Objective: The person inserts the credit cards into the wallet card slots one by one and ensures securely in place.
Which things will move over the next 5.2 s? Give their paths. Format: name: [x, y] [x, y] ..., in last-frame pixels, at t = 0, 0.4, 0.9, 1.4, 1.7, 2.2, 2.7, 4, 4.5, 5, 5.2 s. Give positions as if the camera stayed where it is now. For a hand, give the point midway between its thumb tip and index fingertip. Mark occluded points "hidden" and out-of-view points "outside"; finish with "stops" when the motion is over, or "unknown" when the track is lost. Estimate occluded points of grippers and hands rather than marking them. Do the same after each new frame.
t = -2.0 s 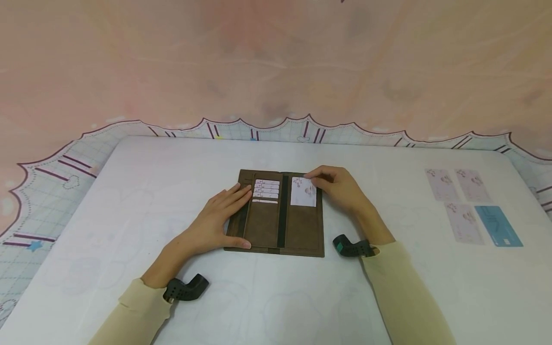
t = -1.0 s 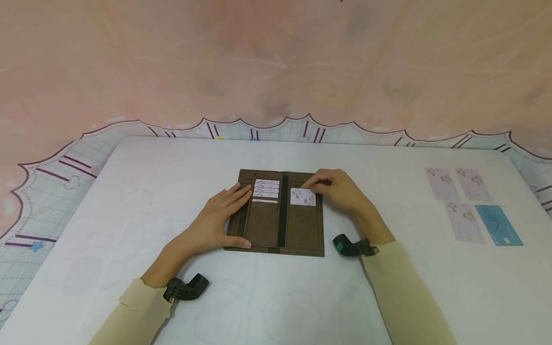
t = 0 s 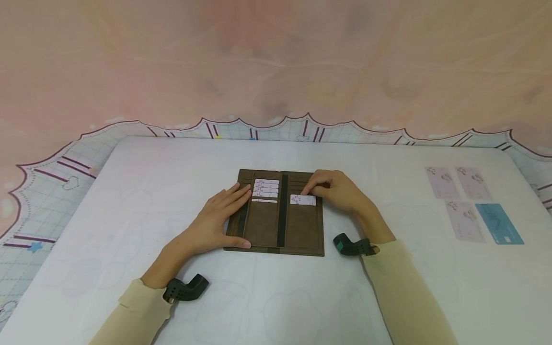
right hand: [302, 191] [302, 194] [302, 196] [303, 198] [301, 193] [324, 174] [371, 156] [439, 170] [435, 169] [440, 167] [432, 163]

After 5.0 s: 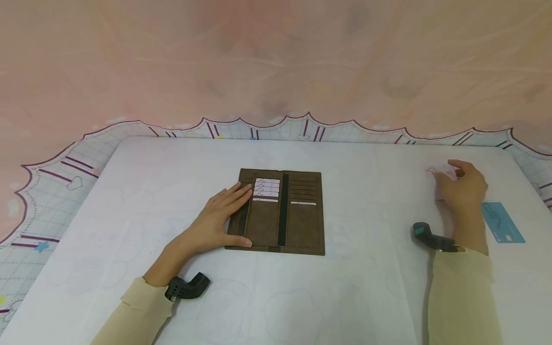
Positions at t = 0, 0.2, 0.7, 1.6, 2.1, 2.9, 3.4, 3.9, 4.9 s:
pale pink floral card: [441, 173] [432, 182] [406, 171] [367, 162] [348, 165] [324, 170] [315, 174] [312, 179] [309, 181]
right hand: [440, 166] [432, 162] [408, 153] [369, 149] [352, 150] [329, 158] [320, 161] [316, 165] [312, 170]

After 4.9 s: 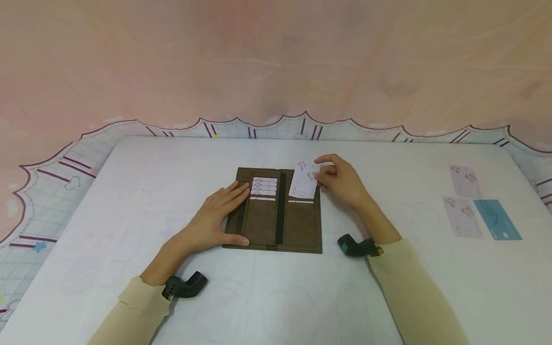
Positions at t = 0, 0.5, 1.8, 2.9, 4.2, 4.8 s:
pale pink floral card: [304, 179] [304, 181] [301, 187] [301, 191] [300, 195] [301, 196]
right hand: [309, 169] [310, 171] [303, 178] [303, 182] [301, 189] [301, 190]

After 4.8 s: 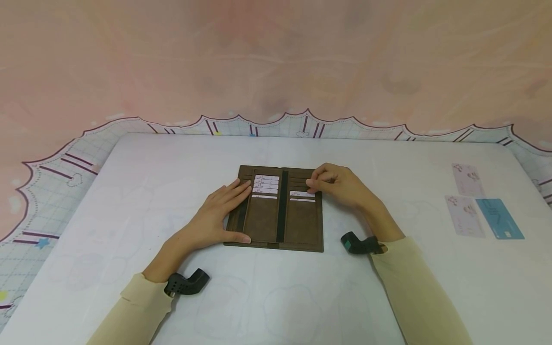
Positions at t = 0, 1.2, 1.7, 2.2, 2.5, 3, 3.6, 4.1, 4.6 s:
pale pink floral card: [465, 217] [465, 217] [465, 217] [465, 217] [465, 217] [457, 211] [458, 206] [458, 218] [455, 215]
right hand: [303, 188] [387, 167] [448, 191] [459, 204] [450, 202] [451, 202] [451, 199] [455, 202] [456, 196]

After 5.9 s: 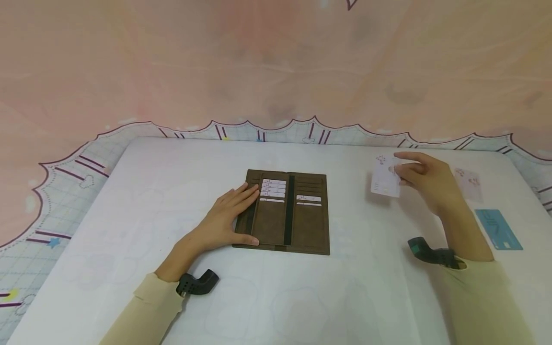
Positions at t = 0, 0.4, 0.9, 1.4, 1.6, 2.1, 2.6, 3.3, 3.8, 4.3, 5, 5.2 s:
pale pink floral card: [386, 175] [364, 170] [342, 168] [328, 167] [324, 166] [316, 171] [314, 176] [312, 179] stops
right hand: [390, 159] [369, 156] [346, 154] [334, 154] [329, 154] [321, 160] [319, 165] [317, 168] [313, 168] stops

